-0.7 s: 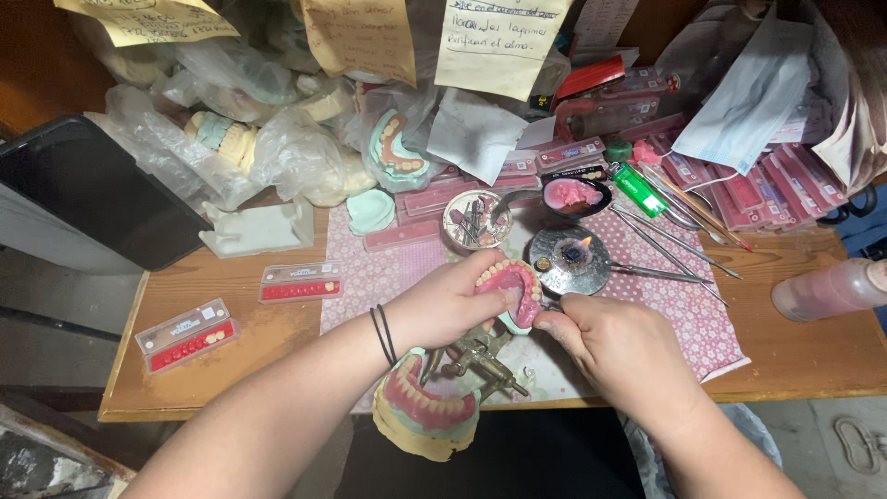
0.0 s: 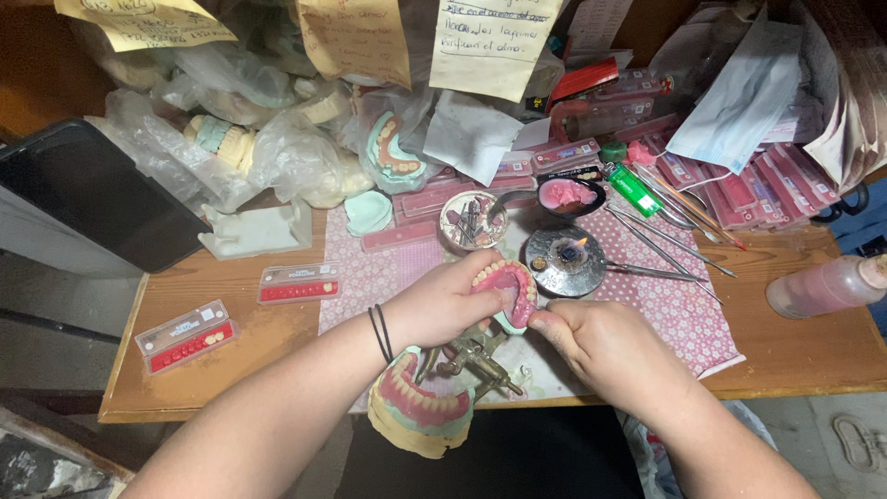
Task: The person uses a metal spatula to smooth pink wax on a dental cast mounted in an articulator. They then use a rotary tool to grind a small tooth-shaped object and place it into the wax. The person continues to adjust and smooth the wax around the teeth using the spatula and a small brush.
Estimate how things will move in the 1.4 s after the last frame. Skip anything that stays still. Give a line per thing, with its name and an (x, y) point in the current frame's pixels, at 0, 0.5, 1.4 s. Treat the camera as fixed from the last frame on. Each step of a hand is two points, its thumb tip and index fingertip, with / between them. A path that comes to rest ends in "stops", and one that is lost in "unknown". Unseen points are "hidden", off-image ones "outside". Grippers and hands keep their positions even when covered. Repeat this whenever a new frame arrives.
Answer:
right hand: (533, 321)/(559, 346) (531, 318)/(571, 351) (535, 322)/(584, 325)

